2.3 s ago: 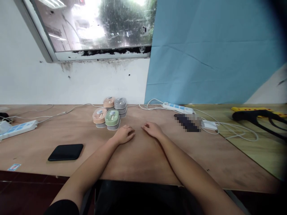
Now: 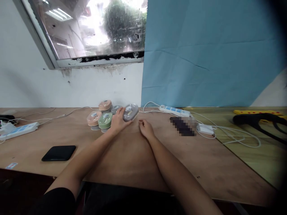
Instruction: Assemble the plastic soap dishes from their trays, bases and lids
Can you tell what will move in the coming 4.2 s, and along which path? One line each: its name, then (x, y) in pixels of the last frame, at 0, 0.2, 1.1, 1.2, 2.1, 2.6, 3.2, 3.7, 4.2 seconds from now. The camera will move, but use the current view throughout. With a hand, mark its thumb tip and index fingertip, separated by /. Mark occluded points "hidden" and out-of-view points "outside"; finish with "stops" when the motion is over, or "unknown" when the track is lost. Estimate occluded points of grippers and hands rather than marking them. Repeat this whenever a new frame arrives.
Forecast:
gray soap dish base: (130, 113) (132, 128) (130, 128) (130, 128) (131, 128) (131, 128) (131, 128) (127, 125) (123, 122)
clear plastic lid: (130, 110) (132, 125) (146, 116) (147, 117) (143, 121) (144, 121) (142, 118) stops
left hand: (131, 122)/(125, 108) (133, 136)/(129, 121) (131, 137)/(123, 120) (131, 137)/(124, 121) (131, 137)/(125, 122) (131, 138)/(125, 122) (131, 137)/(125, 122) (129, 130)/(118, 117) unknown
right hand: (140, 123)/(139, 122) (145, 120)/(145, 118) (151, 117)/(147, 120) (150, 118)/(148, 120) (143, 123)/(148, 121) (141, 125)/(142, 125) (142, 123)/(144, 120) (132, 129)/(132, 124) (129, 129)/(131, 134)

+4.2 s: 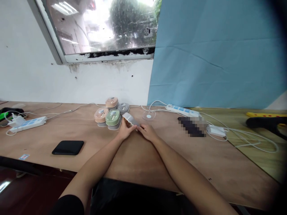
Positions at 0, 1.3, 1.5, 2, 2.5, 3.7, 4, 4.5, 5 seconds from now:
gray soap dish base: (130, 119) (169, 113) (162, 115) (159, 114) (159, 117) (153, 116) stops
clear plastic lid: (149, 116) (149, 116) (149, 116) (149, 116) (149, 116) (141, 116) stops
cream soap tray: (129, 121) (129, 120) (131, 121) (132, 121) (134, 123) (136, 125) (129, 120) (168, 108) (167, 119)
right hand: (136, 126)/(138, 131) (164, 116)/(163, 118) (161, 116)/(160, 120) (159, 117)/(162, 117) (161, 118)/(163, 120) (144, 121)/(144, 115) (137, 128)/(137, 122) (172, 116)/(168, 118) (171, 116)/(172, 121)

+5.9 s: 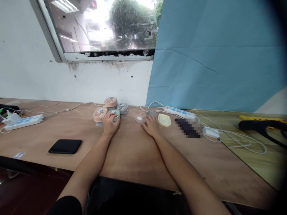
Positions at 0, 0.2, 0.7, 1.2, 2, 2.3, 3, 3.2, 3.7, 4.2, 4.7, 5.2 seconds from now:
green soap dish base: (115, 115) (115, 115) (115, 115) (112, 115) (124, 116) (122, 116) (125, 118) (124, 118) (117, 118) (116, 118) (114, 117) (113, 116)
clear plastic lid: (114, 112) (114, 112) (114, 112) (112, 112) (128, 118) (128, 118) (130, 121) (131, 121) (137, 116) (139, 112) (140, 113) (139, 115)
left hand: (118, 117)/(117, 116) (116, 117)/(115, 116) (118, 118)/(116, 116) (119, 119)/(115, 114) (125, 119)/(124, 116) (123, 118)/(126, 115) (123, 119)/(129, 118) (123, 120)/(128, 117) (118, 118)/(125, 115) stops
right hand: (143, 122)/(144, 118) (141, 122)/(141, 121) (139, 119)/(141, 120) (133, 122)/(134, 121) (127, 130)/(130, 118) (129, 128)/(131, 118) (136, 123)/(139, 116) (135, 124)/(138, 117) (138, 122)/(140, 115) (139, 119)/(144, 117) (141, 118)/(141, 118) (142, 118)/(141, 116)

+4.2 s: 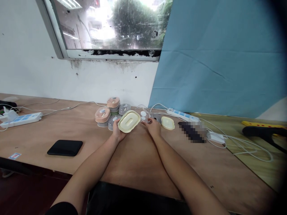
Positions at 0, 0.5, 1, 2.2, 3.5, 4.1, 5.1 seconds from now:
cream soap tray: (129, 122) (128, 121) (128, 121) (128, 121) (131, 118) (157, 110) (169, 121)
right hand: (143, 121)/(147, 119) (144, 120)/(144, 119) (146, 120)/(144, 118) (142, 122)/(138, 119) (132, 130)/(132, 124) (162, 118)/(160, 117) (169, 123)/(172, 124)

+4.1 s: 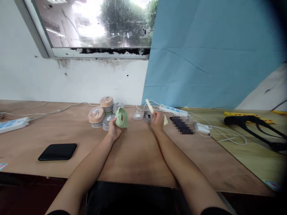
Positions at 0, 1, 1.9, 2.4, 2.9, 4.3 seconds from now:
green soap dish base: (121, 118) (123, 119) (124, 120) (124, 120) (125, 120) (155, 112)
cream soap tray: (150, 107) (161, 116) stops
left hand: (117, 118)/(122, 115) (119, 118)/(125, 116) (120, 119)/(125, 116) (120, 119)/(125, 116) (121, 119)/(126, 117) (117, 119)/(115, 117)
right hand: (154, 114)/(153, 114) (161, 119)/(165, 119) (158, 121)/(163, 118) (160, 121)/(165, 117) (159, 123)/(166, 115) (156, 119)/(154, 114)

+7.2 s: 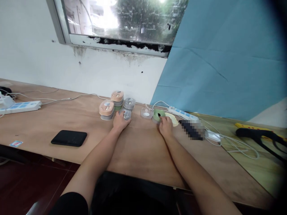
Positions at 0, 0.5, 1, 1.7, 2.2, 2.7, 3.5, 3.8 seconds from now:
gray soap dish base with clear lid: (127, 114) (140, 115) (140, 116) (135, 115) (134, 114) (134, 115) (135, 115) (137, 116)
cream soap tray: hidden hidden (145, 117) (140, 116) (146, 113) (188, 111) (171, 116) (173, 117)
left hand: (131, 120)/(125, 112) (139, 117)/(134, 112) (141, 119)/(139, 114) (136, 116)/(137, 116) (134, 115)/(134, 114) (133, 114)/(135, 115) (133, 115)/(136, 116) (135, 116)/(138, 116)
right hand: (162, 121)/(159, 117) (139, 129)/(144, 116) (140, 128)/(144, 116) (144, 126)/(143, 122) (153, 122)/(151, 121) (182, 119)/(181, 120) (170, 120)/(175, 118) (155, 122)/(157, 116)

